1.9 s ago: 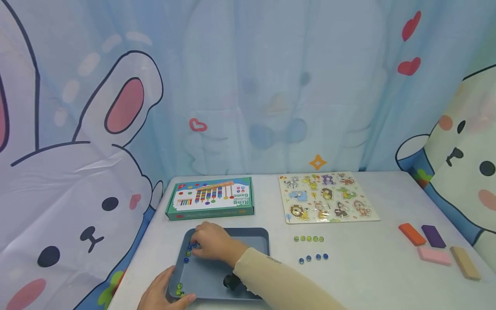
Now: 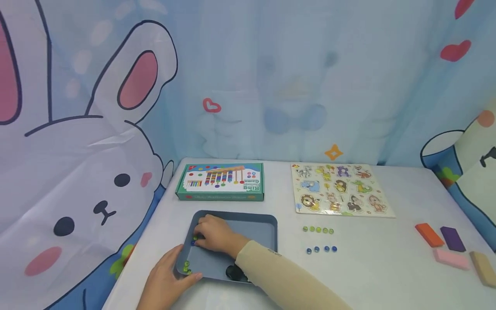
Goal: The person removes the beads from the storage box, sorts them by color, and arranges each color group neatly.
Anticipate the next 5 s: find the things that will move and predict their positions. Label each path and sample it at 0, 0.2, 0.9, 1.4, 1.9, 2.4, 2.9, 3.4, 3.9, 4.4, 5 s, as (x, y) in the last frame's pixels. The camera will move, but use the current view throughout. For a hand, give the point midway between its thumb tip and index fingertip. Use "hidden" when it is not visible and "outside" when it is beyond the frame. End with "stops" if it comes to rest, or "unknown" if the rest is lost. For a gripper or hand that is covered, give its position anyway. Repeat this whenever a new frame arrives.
green glass bead: (195, 238) (194, 238) (198, 231) (200, 226) (239, 210) (300, 210) (340, 222) (338, 230) stops
right hand: (202, 241) (202, 240) (201, 241) (208, 226) (247, 213) (308, 212) (346, 225) (345, 232) (348, 231) (341, 219) (273, 212)

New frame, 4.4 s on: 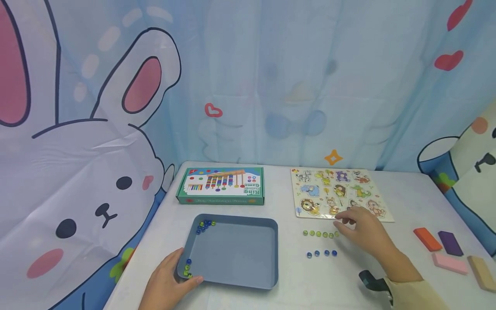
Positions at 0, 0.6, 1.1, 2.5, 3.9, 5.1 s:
blue glass bead: (188, 262) (188, 262) (188, 262) hidden (266, 214) (340, 245)
right hand: (341, 222) (273, 216) (223, 231) (198, 260) (273, 218) (347, 249)

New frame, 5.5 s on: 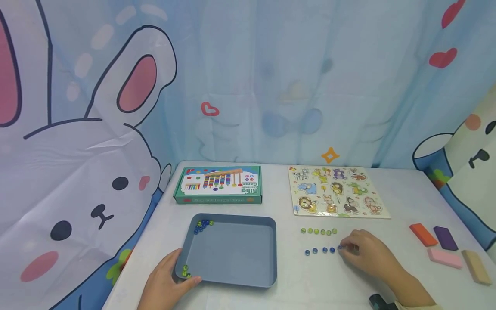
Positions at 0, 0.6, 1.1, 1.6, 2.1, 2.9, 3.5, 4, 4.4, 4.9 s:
green glass bead: (185, 268) (185, 268) (185, 268) (185, 268) (185, 268) (185, 268) (186, 269) (190, 271) (192, 272) (197, 257)
right hand: (348, 251) (347, 248) (308, 230) (243, 231) (209, 250) (198, 267) (195, 268) (196, 270) (201, 271) (202, 276)

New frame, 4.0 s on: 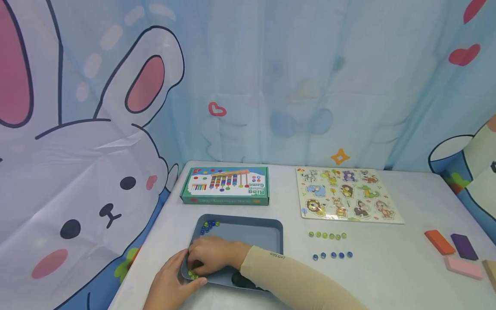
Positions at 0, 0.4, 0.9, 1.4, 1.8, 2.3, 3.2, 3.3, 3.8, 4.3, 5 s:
green glass bead: (195, 272) (198, 274) (202, 258) (207, 241) (236, 222) (287, 211) (351, 230) (352, 232) (353, 235) stops
right hand: (201, 271) (206, 273) (208, 278) (216, 243) (243, 225) (293, 214) (357, 234) (359, 236) (359, 239) (348, 224) (261, 226)

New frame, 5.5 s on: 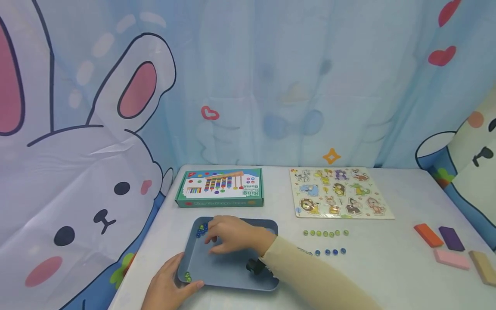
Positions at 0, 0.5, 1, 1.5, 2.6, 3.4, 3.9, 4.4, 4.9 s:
green glass bead: (188, 275) (188, 275) hidden hidden (207, 240) (275, 211) (325, 211) (354, 225) (352, 231)
right hand: (215, 249) (200, 272) (197, 277) (200, 277) (215, 241) (283, 214) (332, 213) (360, 228) (359, 233)

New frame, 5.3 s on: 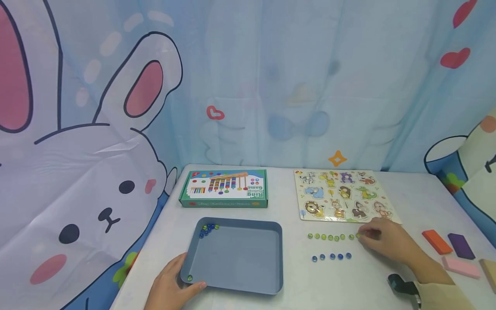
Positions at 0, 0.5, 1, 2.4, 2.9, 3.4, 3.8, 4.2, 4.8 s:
green glass bead: (190, 278) (190, 278) (190, 278) (190, 278) (191, 280) (203, 254) (232, 229) (264, 219) (320, 211)
right hand: (366, 236) (346, 216) (282, 214) (200, 275) (200, 279) (210, 256) (239, 232) (271, 221) (327, 213)

